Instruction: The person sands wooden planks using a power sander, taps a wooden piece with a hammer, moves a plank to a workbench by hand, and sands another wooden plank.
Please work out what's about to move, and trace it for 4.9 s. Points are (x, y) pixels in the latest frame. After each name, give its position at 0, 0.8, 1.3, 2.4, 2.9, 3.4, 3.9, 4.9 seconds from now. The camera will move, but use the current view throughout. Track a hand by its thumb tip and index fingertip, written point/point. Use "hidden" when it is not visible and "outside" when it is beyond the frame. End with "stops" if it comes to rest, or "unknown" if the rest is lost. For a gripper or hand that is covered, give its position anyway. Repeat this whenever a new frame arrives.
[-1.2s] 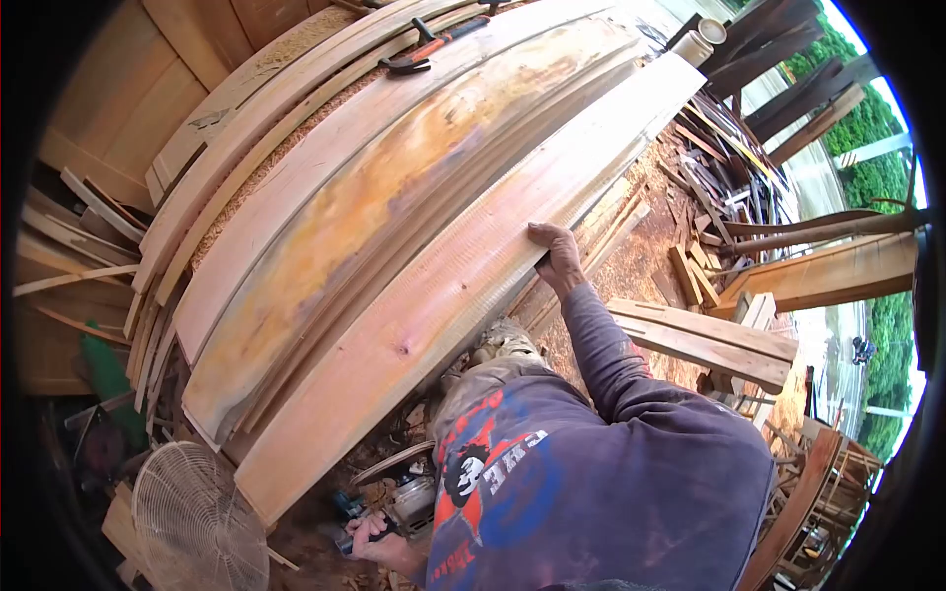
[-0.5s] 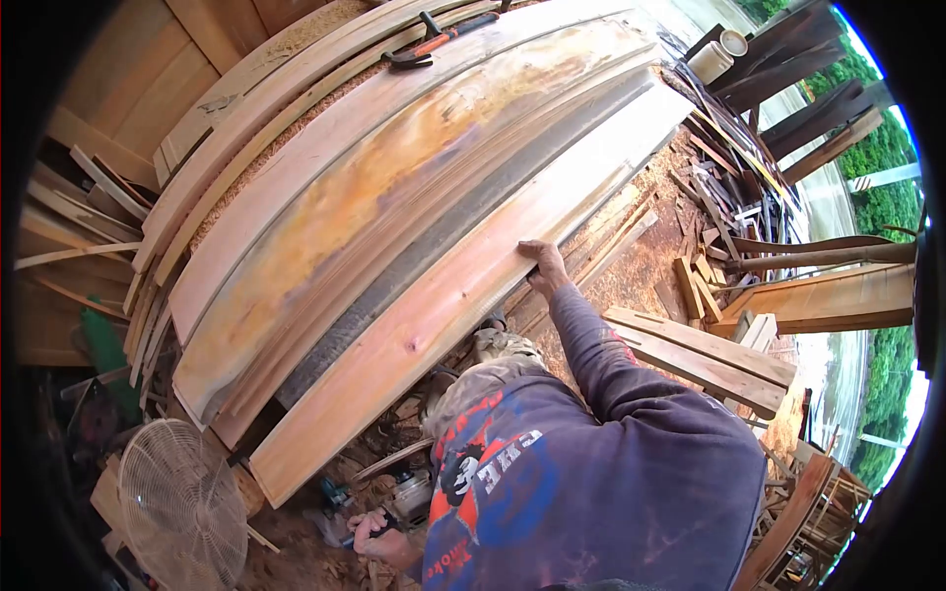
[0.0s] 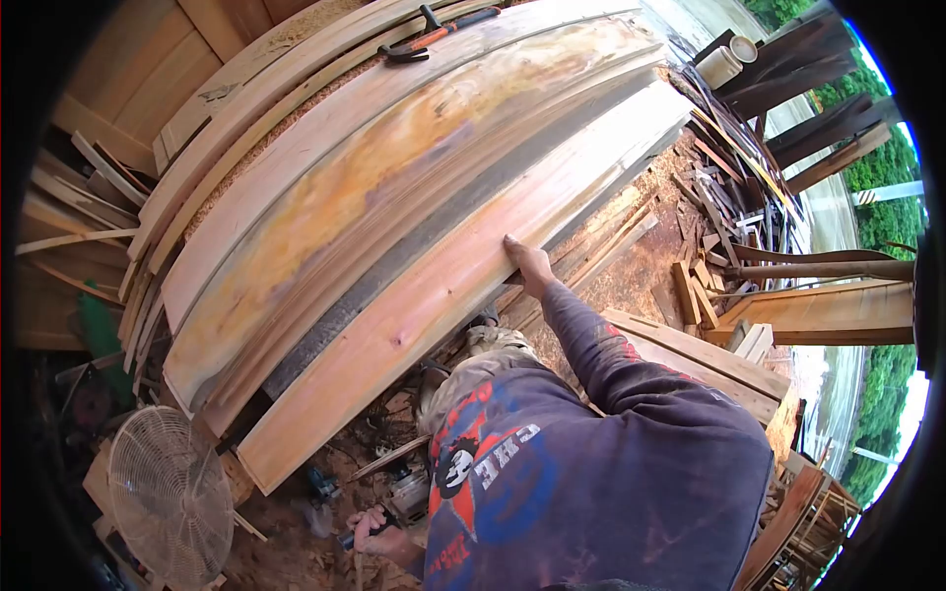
long pinkish wooden plank with a knot: (455, 276) (460, 271) (461, 264) (422, 301) stops
gray power disc sander: (406, 492) (408, 498) (414, 502) (410, 509) (383, 479) (430, 324) (444, 337) (412, 388)
left hand: (362, 519)/(356, 519) (366, 530)/(362, 530) (373, 531)/(370, 532) (378, 547)/(373, 547) (345, 520)/(341, 521) (348, 383)/(345, 390) (392, 376)/(393, 387) (400, 417)/(395, 417)
right hand: (508, 234)/(503, 247) (528, 232)/(538, 231) (534, 225)/(533, 237) (459, 324)/(419, 305) (474, 345)/(480, 334) (466, 397)/(432, 384) (538, 358)/(520, 330) (501, 404)/(507, 381)

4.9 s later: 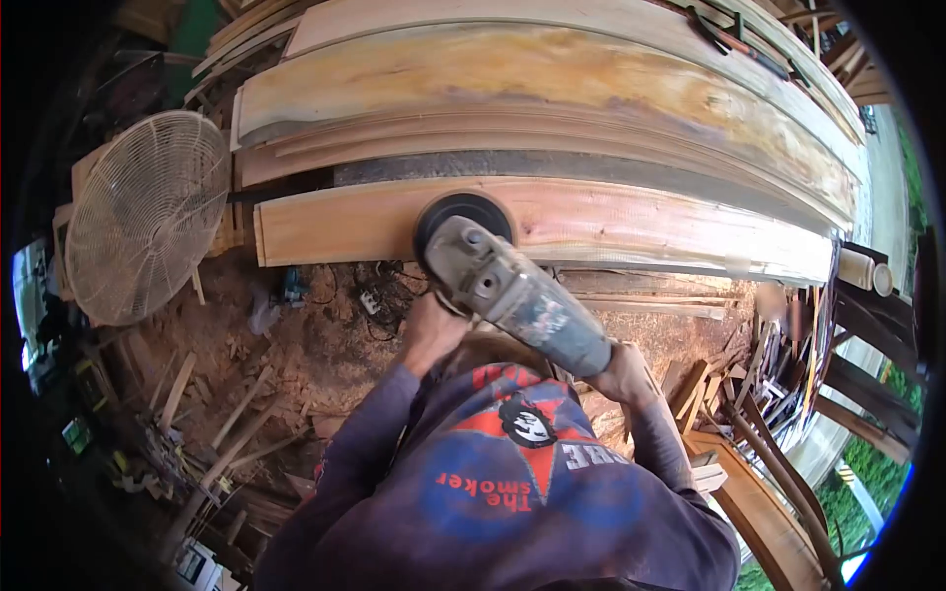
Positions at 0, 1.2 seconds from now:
gray power disc sander: (507, 288) (670, 272)
left hand: (472, 305)/(462, 299) (646, 275)/(632, 271)
right hand: (577, 369)/(588, 351) (686, 369)/(689, 364)

